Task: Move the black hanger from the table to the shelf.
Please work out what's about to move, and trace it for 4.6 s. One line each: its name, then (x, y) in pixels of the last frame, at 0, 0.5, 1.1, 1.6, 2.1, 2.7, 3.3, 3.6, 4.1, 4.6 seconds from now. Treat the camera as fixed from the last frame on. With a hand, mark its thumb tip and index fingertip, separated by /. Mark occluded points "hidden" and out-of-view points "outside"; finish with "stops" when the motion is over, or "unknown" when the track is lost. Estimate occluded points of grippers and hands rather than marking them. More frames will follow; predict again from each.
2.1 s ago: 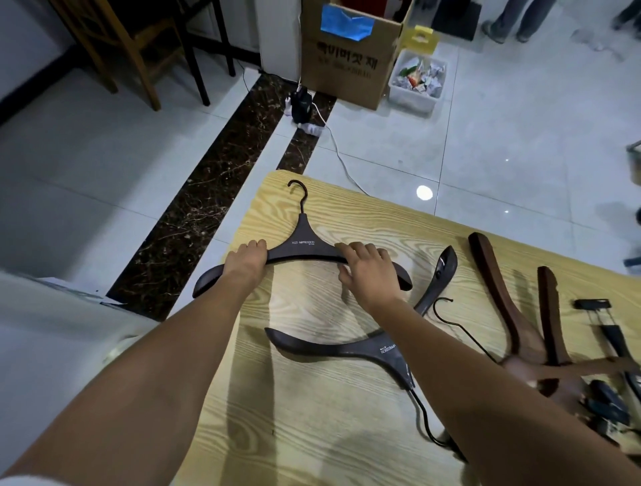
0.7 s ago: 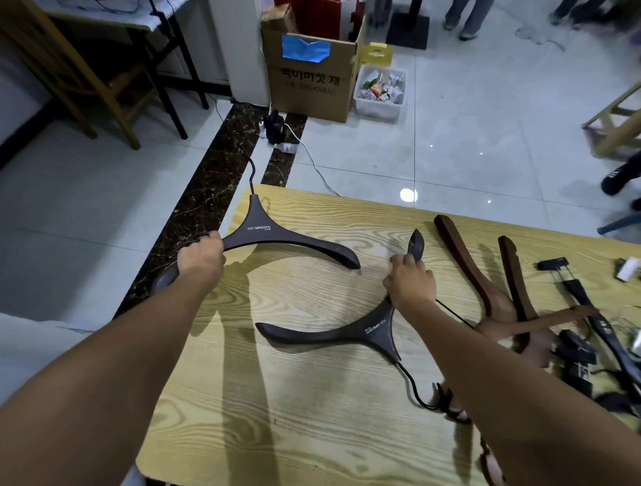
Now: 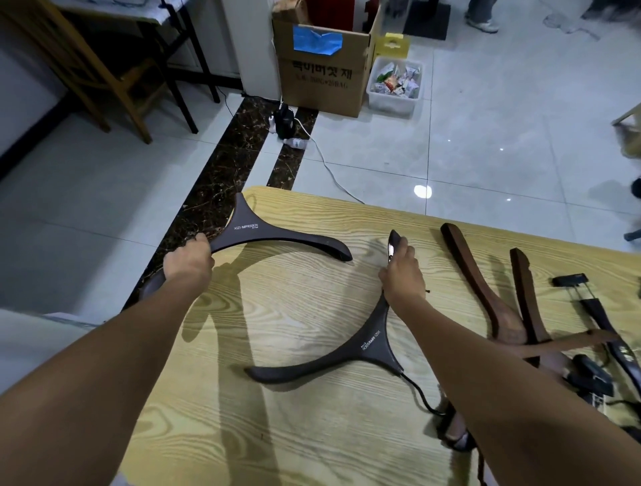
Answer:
black plastic hanger: (244, 226) (195, 236) (162, 239) (186, 238) (211, 237) (143, 208) (115, 224) (139, 233) (162, 233) (150, 229)
black plastic hanger: (373, 344) (365, 326) (379, 338) (386, 340) (382, 338) (379, 298) (382, 312) (386, 314) (391, 317) (365, 315)
left hand: (208, 256)/(197, 245) (152, 269)/(141, 261) (116, 278)/(106, 273) (138, 276)/(129, 270) (165, 272)/(154, 263) (87, 260)/(78, 255) (48, 284)/(29, 281) (71, 286)/(55, 283) (98, 278)/(85, 275) (77, 279)/(63, 276)
right hand: (393, 267)/(407, 237) (317, 282)/(321, 247) (315, 313)/(321, 287) (342, 320)/(355, 302) (363, 344)/(379, 324) (380, 324)/(415, 291) (381, 338)/(401, 321) (375, 337)/(403, 321) (372, 339)/(397, 333) (345, 335)/(363, 332)

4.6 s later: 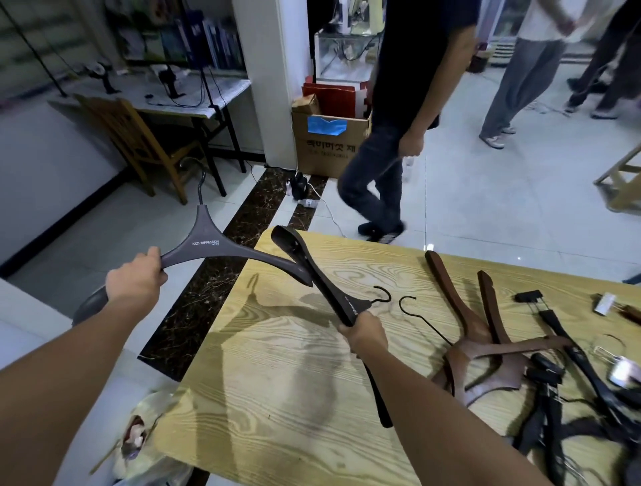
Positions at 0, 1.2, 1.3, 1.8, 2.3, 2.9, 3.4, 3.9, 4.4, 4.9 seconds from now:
black plastic hanger: (204, 240) outside outside hidden hidden hidden hidden hidden hidden hidden
black plastic hanger: (352, 310) (81, 240) outside hidden hidden hidden hidden hidden hidden hidden
left hand: (156, 269)/(149, 266) outside outside unknown
right hand: (337, 326)/(352, 327) (114, 273)/(147, 233) (40, 306)/(83, 258) unknown

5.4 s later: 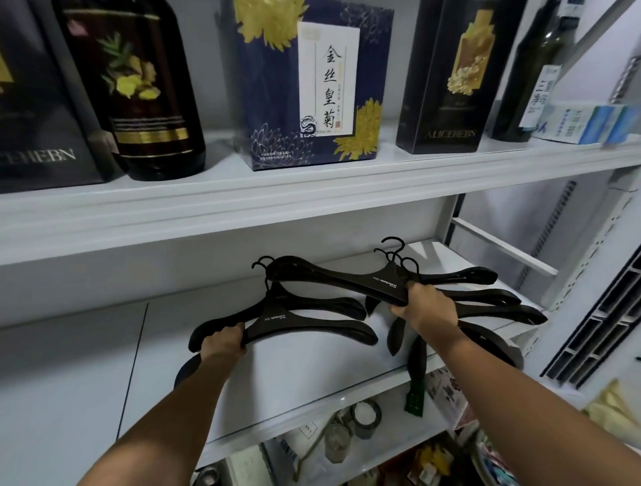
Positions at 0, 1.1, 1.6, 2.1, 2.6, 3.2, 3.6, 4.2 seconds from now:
black plastic hanger: (273, 319) (281, 323) (281, 323) (281, 323) (281, 323) (280, 322) (279, 320) (291, 331)
black plastic hanger: (388, 283) (367, 299) (301, 340) (292, 353) (287, 353) (286, 349) (286, 348) (293, 357)
left hand: (242, 342)/(241, 327) (221, 327)/(208, 320) (184, 313)/(176, 308) (223, 331)/(219, 319) (259, 353)/(232, 320) (258, 367)/(229, 329) (257, 351)/(230, 320) (303, 292)/(295, 262)
right hand: (389, 302)/(407, 294) (371, 316)/(386, 304) (314, 352)/(322, 328) (302, 365)/(313, 345) (298, 395)/(320, 356) (302, 337)/(322, 318) (308, 338)/(316, 306) (360, 287)/(366, 266)

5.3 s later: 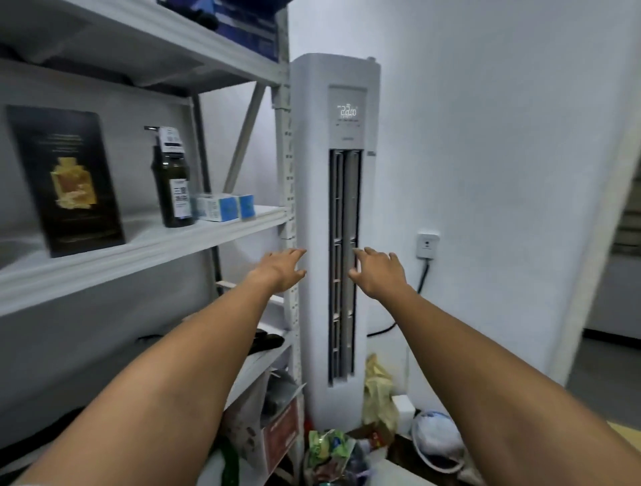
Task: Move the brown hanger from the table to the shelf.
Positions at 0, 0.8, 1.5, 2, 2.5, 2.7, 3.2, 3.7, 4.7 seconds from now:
left hand: (304, 267)/(303, 245) (561, 292)/(561, 273) outside outside outside outside outside outside outside
right hand: (355, 268)/(357, 252) outside outside outside outside outside outside outside unknown

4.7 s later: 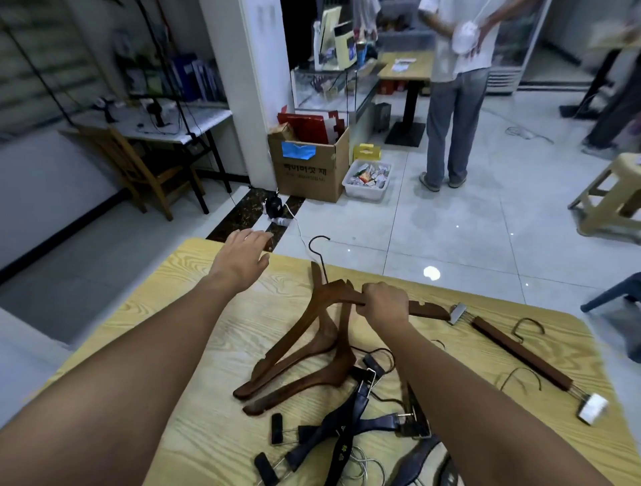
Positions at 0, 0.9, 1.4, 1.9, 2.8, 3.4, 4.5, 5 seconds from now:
brown notched wooden hanger: (334, 293) (388, 267) (373, 279) (371, 294) (368, 286) (338, 272) (121, 342) outside
brown rounded wooden hanger: (325, 336) (325, 336) (325, 336) (325, 329) (301, 310) (262, 289) outside outside
left hand: (268, 250)/(270, 229) (299, 259)/(307, 241) (323, 287)/(335, 276) (315, 297)/(329, 292) (288, 275)/(293, 271) (220, 276)/(220, 261) outside unknown
right hand: (360, 301)/(367, 295) (418, 281)/(424, 279) (396, 290)/(402, 288) (392, 301)/(397, 301) (394, 296)/(401, 295) (370, 282)/(376, 282) (166, 347)/(179, 341) outside

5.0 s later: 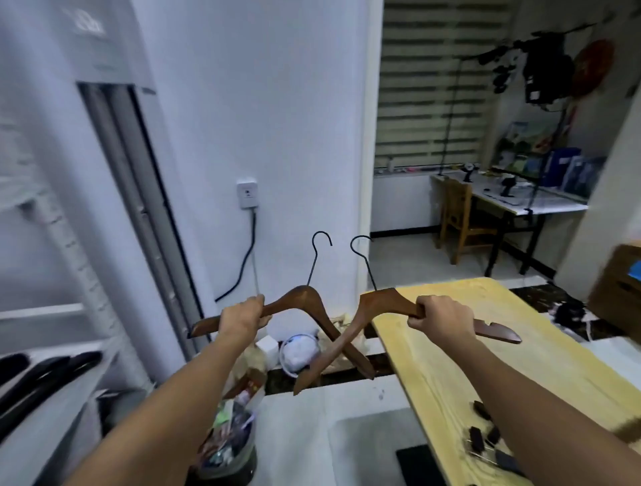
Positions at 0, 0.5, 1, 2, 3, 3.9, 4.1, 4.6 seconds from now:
brown notched wooden hanger: (381, 302) (276, 314) (164, 381) hidden hidden hidden hidden hidden
brown rounded wooden hanger: (304, 298) (195, 326) (25, 441) hidden hidden hidden hidden hidden
left hand: (271, 311)/(258, 309) (148, 365)/(131, 371) outside unknown
right hand: (412, 314)/(422, 314) (311, 322)/(317, 319) (215, 374)/(224, 369) unknown

